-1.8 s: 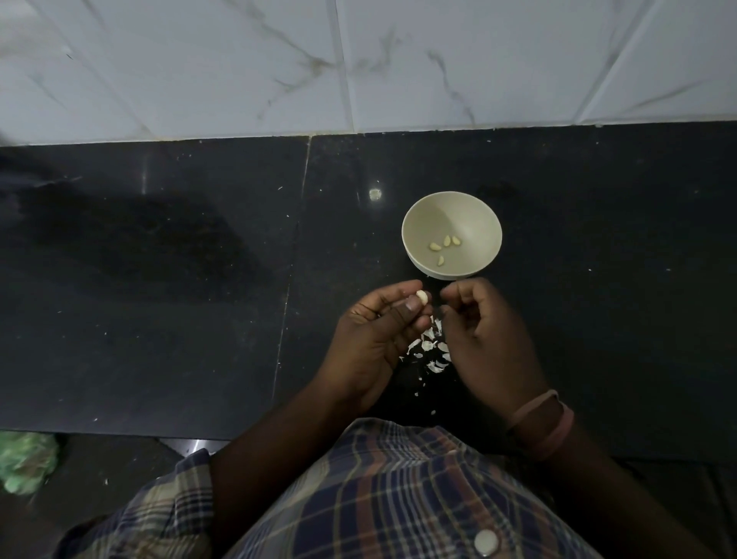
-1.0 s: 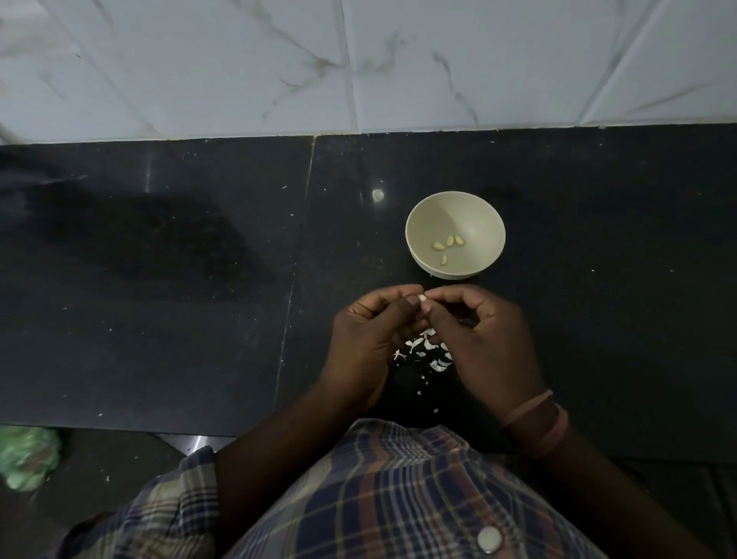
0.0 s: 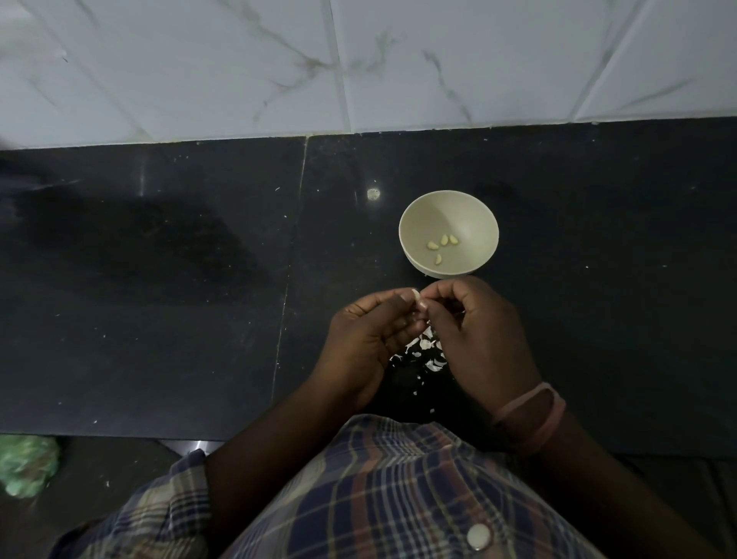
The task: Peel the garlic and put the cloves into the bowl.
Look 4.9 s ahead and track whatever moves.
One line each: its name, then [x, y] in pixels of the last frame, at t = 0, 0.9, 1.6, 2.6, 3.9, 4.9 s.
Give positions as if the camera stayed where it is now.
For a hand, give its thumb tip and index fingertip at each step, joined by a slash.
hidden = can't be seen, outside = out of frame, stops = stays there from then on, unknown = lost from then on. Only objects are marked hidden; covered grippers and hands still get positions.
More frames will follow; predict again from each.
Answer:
left hand: [410, 298]/[419, 296] [415, 303]/[424, 300] [421, 301]/[435, 298] [415, 299]/[429, 293] [417, 307]/[423, 302] [416, 296]/[435, 297]
right hand: [428, 301]/[424, 297] [425, 308]/[424, 309] [429, 302]/[432, 298] [444, 278]/[449, 298] [424, 307]/[424, 306] [431, 302]/[437, 300]

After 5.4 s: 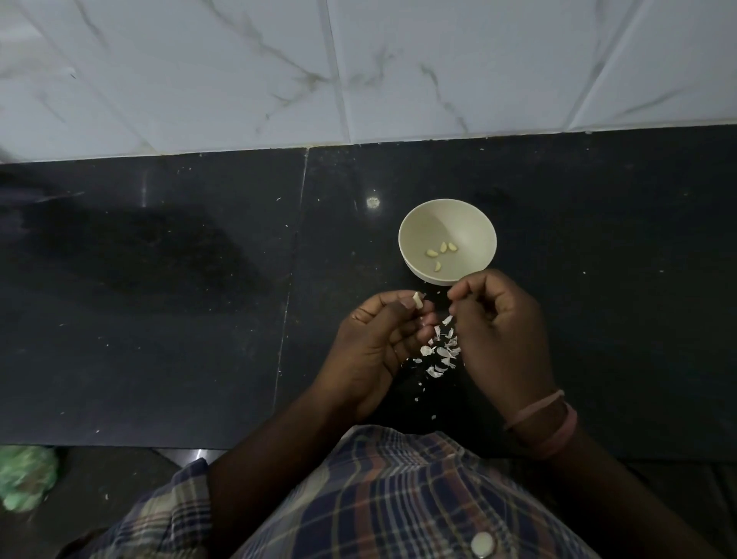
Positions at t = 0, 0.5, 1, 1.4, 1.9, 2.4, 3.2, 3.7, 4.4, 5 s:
garlic clove: [418, 300] [419, 298] [425, 302] [422, 293] [435, 295] stops
left hand: [412, 304]/[421, 300] [411, 301]/[420, 294] [417, 303]/[425, 294] [414, 297]/[423, 287] [430, 301]/[435, 284] [433, 300]/[435, 286] [437, 307]/[434, 294] [441, 308]/[441, 295] [432, 302]/[440, 292] [438, 301]/[438, 294]
right hand: [464, 302]/[451, 300] [432, 301]/[427, 295] [427, 302]/[425, 303] [451, 308]/[440, 302] [452, 304]/[448, 285] [446, 302]/[458, 261] [438, 305]/[466, 273] [442, 308]/[473, 293] [455, 294]/[447, 283] [443, 301]/[442, 292]

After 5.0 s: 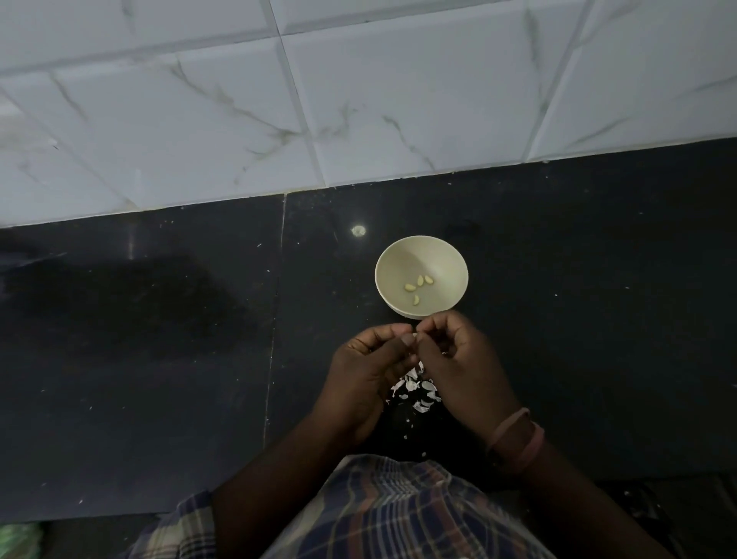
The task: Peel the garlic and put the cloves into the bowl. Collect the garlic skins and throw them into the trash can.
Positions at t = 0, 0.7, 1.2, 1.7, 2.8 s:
garlic clove: [415, 335] [412, 297] [411, 275] stops
pile of garlic skins: [417, 388] [417, 388] [416, 377] [404, 372] [408, 406]
left hand: [412, 341]/[412, 333] [407, 330]/[402, 313] [380, 382]/[385, 365] [402, 387]/[374, 341] [375, 407]/[380, 371]
right hand: [417, 339]/[415, 331] [451, 297]/[444, 287] [440, 390]/[436, 366] [420, 360]/[458, 327] [392, 448]/[443, 377]

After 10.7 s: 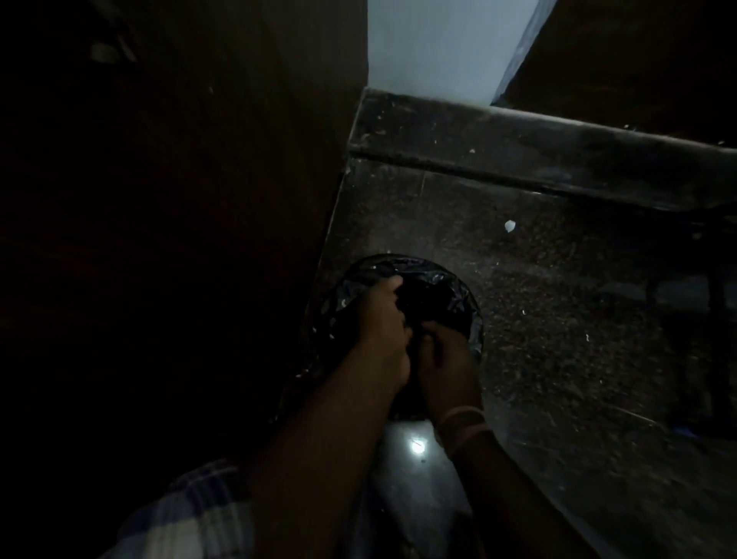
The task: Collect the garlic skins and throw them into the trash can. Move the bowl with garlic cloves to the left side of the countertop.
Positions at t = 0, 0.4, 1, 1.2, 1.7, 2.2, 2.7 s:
left hand: [406, 282]/[421, 283] [384, 288]/[403, 301] [372, 207]/[399, 269] [435, 105]/[453, 145] unknown
right hand: [421, 338]/[413, 319] [409, 274]/[395, 248] [463, 243]/[422, 260] [470, 241]/[437, 244] unknown

